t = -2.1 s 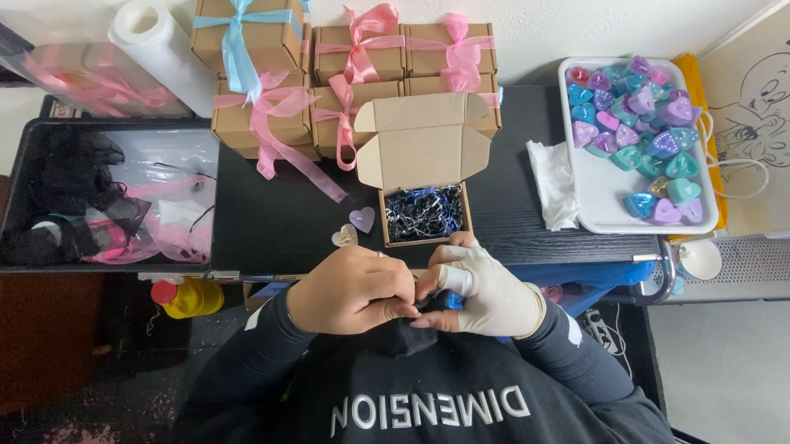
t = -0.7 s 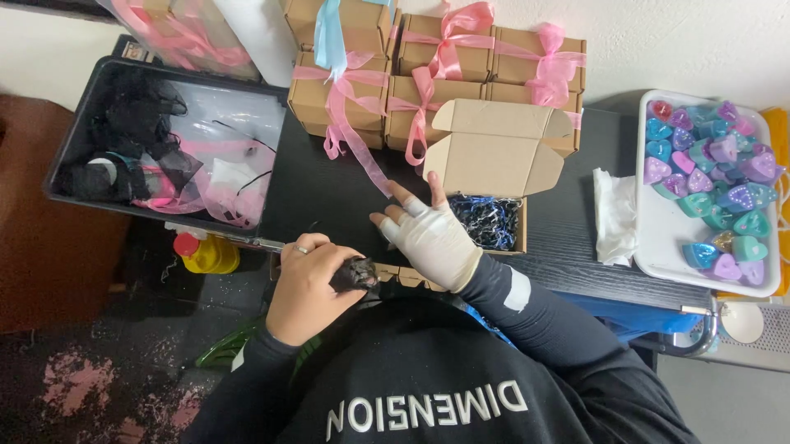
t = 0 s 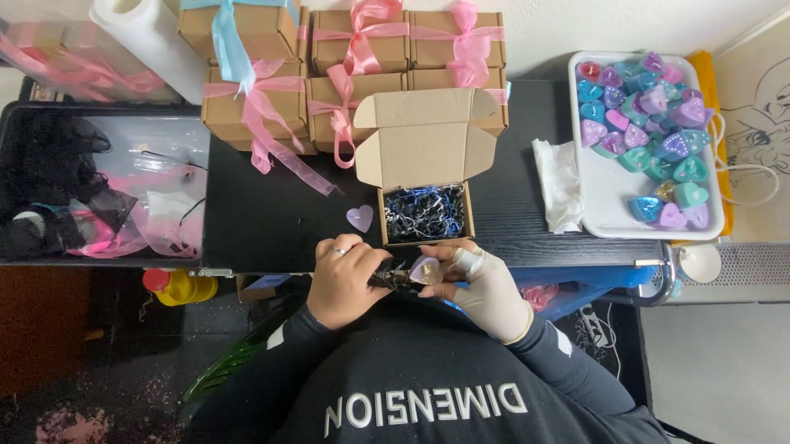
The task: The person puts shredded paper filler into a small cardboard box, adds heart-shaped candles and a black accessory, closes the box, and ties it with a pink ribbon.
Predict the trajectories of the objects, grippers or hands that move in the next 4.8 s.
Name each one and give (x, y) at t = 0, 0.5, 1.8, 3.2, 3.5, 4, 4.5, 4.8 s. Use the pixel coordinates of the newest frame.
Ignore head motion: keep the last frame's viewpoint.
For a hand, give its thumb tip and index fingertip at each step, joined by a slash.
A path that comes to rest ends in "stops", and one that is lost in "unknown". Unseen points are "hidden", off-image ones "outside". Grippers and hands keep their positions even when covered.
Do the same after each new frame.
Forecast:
clear gold heart candle: (426, 270) (408, 269) (400, 256) (394, 266) (406, 266) (421, 237) (416, 205) hidden
black organza pouch: (393, 276) (399, 272) (407, 254) (403, 258) (414, 259) (406, 243) (412, 207) (407, 205)
left hand: (393, 285)/(387, 260) (400, 288)/(394, 259) (406, 269)/(401, 240) (410, 273)/(398, 236) (423, 275)/(409, 232) (430, 279)/(388, 224) (394, 256)/(355, 219) (383, 248)/(350, 214)
right hand: (426, 295)/(424, 252) (407, 298)/(408, 250) (434, 263)/(438, 242) (483, 253)/(497, 233) (422, 286)/(427, 237) (424, 254)/(416, 224) (417, 217)/(408, 196) (420, 204)/(402, 199)

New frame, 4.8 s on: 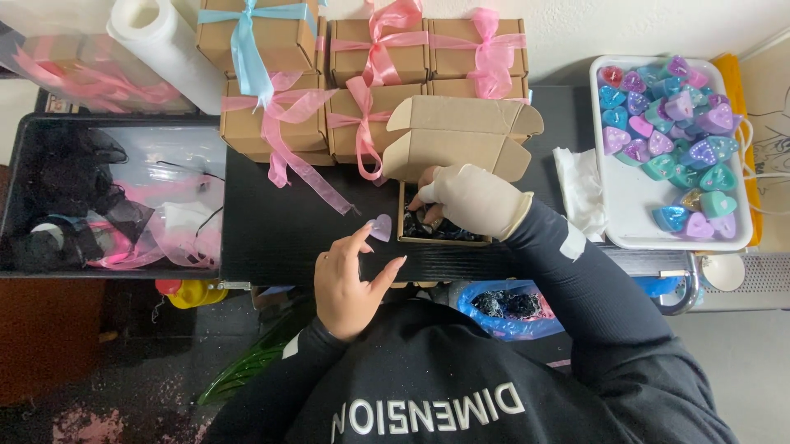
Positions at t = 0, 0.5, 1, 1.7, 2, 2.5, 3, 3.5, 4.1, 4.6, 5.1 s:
purple heart candle: (380, 227) (380, 227) (379, 225) (420, 271) (452, 279) (479, 308) (439, 316) (475, 305) (477, 303) (473, 309) (455, 309)
black organza pouch: hidden hidden hidden (390, 282) (413, 280) (386, 252) (395, 259) (438, 282) (444, 287) (430, 294) (428, 291)
left hand: (399, 260)/(367, 226) (401, 249)/(372, 209) (394, 241)/(374, 209) (431, 296)/(408, 244) (452, 316)/(429, 240) (363, 227)/(364, 183) (365, 235)/(372, 195) (405, 272)/(407, 266) (435, 301)/(427, 290) (431, 269)/(425, 257) (438, 315)/(439, 230)
right hand: (436, 215)/(418, 210) (441, 223)/(425, 205) (440, 206)/(425, 194) (462, 286)/(445, 218) (459, 304)/(437, 234) (479, 341)/(462, 292) (441, 351)/(423, 306) (478, 338)/(454, 292) (482, 337)/(456, 294) (483, 342)/(451, 301) (453, 343)/(443, 293)

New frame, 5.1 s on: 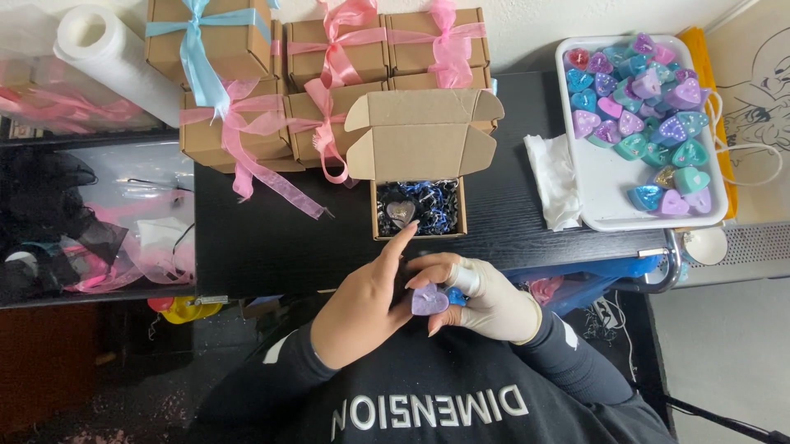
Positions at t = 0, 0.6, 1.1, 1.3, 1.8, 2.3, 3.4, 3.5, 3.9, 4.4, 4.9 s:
purple heart candle: (428, 300) (444, 269) (441, 278) (439, 277) (419, 269) (413, 258) (412, 258) (411, 259) (414, 261) (414, 262) (435, 264)
black organza pouch: (402, 284) (429, 287) (429, 289) (426, 286) (419, 275) (416, 264) (427, 258) (430, 256) (424, 264) (435, 258) (435, 265)
left hand: (416, 307)/(408, 221) (425, 296)/(440, 236) (428, 294)/(441, 236) (429, 288)/(437, 232) (425, 284)/(407, 210) (423, 277)/(406, 204) (419, 273)/(411, 219) (422, 272)/(413, 220) (421, 281)/(419, 222) (411, 278)/(414, 232) (439, 281)/(426, 244)
right hand: (430, 334)/(416, 284) (434, 307)/(448, 252) (435, 317)/(442, 259) (432, 318)/(440, 261) (417, 301)/(436, 268) (410, 286)/(419, 269) (466, 258)/(474, 253) (489, 250)/(497, 247) (440, 281)/(438, 251) (472, 270)/(479, 254) (436, 280)/(431, 236)

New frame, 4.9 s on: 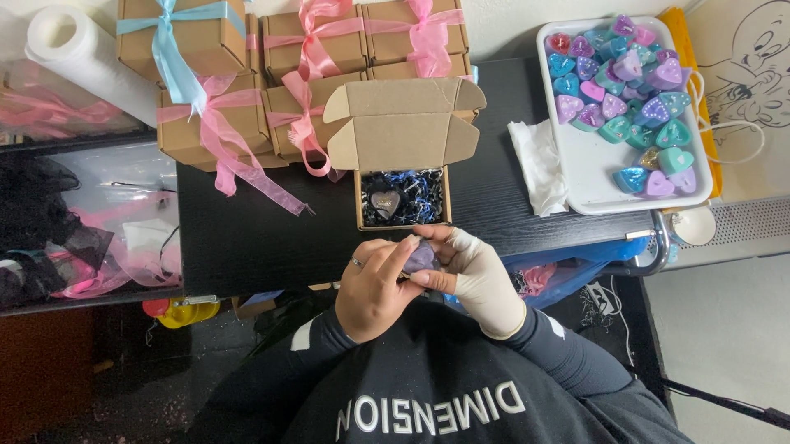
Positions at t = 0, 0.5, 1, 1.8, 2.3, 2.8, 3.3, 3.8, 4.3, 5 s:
small cardboard box: (402, 191) (402, 191) (402, 191) (430, 227) (434, 238) (428, 244) (424, 250) (417, 254) stops
clear gold heart candle: (385, 202) (385, 202) (385, 202) (413, 242) (414, 243) hidden hidden hidden hidden hidden
purple heart candle: (420, 258) (431, 204) (419, 193) (446, 238) (447, 239) hidden hidden hidden hidden hidden
black organza pouch: (383, 200) (383, 200) (383, 200) (410, 239) (411, 244) hidden hidden hidden hidden hidden
black organza pouch: (420, 259) (433, 204) (420, 196) (446, 239) (448, 241) hidden hidden hidden hidden hidden
left hand: (426, 275)/(408, 238) (403, 261)/(358, 226) (390, 260)/(361, 228) (405, 274)/(373, 201) (412, 277)/(380, 198) (400, 275)/(398, 218) (406, 282)/(368, 216) (400, 283)/(379, 240) (396, 281)/(366, 224) (396, 281)/(366, 226)
right hand: (422, 274)/(416, 230) (430, 220)/(425, 189) (420, 202)/(423, 185) (452, 246)/(450, 217) (453, 290)/(493, 187) (442, 288)/(457, 226) (450, 279)/(489, 203) (446, 281)/(468, 226) (442, 279)/(474, 219) (443, 280)/(469, 218)

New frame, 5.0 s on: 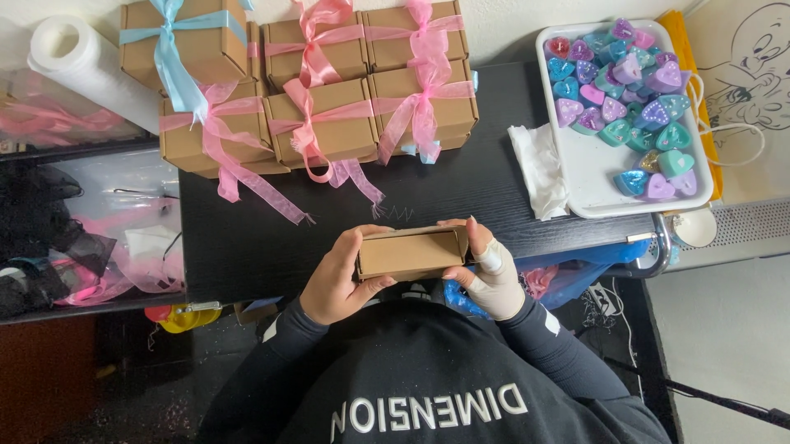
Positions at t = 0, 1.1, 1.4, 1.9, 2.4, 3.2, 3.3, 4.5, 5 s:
small cardboard box: (412, 252) (415, 259) (435, 244) (458, 234) (465, 231) (466, 231) (467, 230) (456, 236) (456, 236)
pink satin ribbon: hidden hidden hidden (541, 275) (550, 271) (548, 276) (550, 276) (478, 295) (405, 334)
left hand: (395, 282)/(362, 228) (398, 288)/(379, 264) (417, 281)/(403, 202) (435, 272)/(432, 204) (442, 267)/(440, 200) (444, 267)/(444, 200) (441, 269)/(443, 203) (446, 292)/(435, 290) (339, 303)/(333, 278)
right hand: (442, 281)/(466, 220) (441, 276)/(477, 254) (476, 265)/(491, 265) (518, 277)/(525, 276) (518, 253)/(521, 248) (552, 271)/(552, 266) (554, 274)/(558, 265) (505, 310)/(506, 275) (544, 307)/(536, 292)

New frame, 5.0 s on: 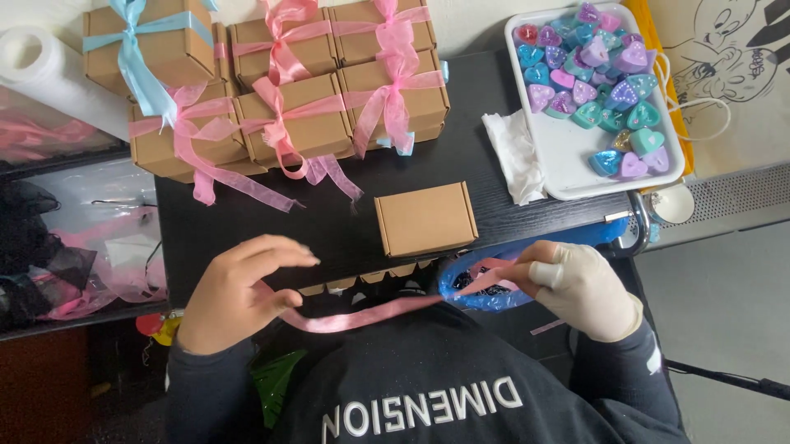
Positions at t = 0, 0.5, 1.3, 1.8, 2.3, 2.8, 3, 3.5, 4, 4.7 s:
small cardboard box: (426, 220) (426, 220) (414, 206) (388, 248) (392, 246) (388, 230) (383, 236) (372, 215) (387, 237) (386, 238)
pink satin ribbon: (377, 313) (436, 278) (421, 292) (443, 293) (432, 219) (423, 211) (416, 214) (422, 238) (408, 227) (425, 204)
left hand: (307, 285)/(301, 262) (426, 289)/(427, 252) (360, 279)/(374, 267) (374, 264)/(377, 256) (376, 252)/(383, 222) (377, 230)/(338, 203) (375, 234)/(311, 183) (429, 249)/(423, 154) (401, 306)/(379, 195) (393, 293)/(380, 194)
right hand: (515, 281)/(507, 267) (464, 303)/(462, 297) (429, 254)/(447, 186) (432, 316)/(455, 229) (437, 205)/(415, 178) (432, 195)/(422, 172) (423, 205)/(413, 182) (392, 261)/(390, 230) (418, 201)/(390, 199) (444, 167)/(417, 184)

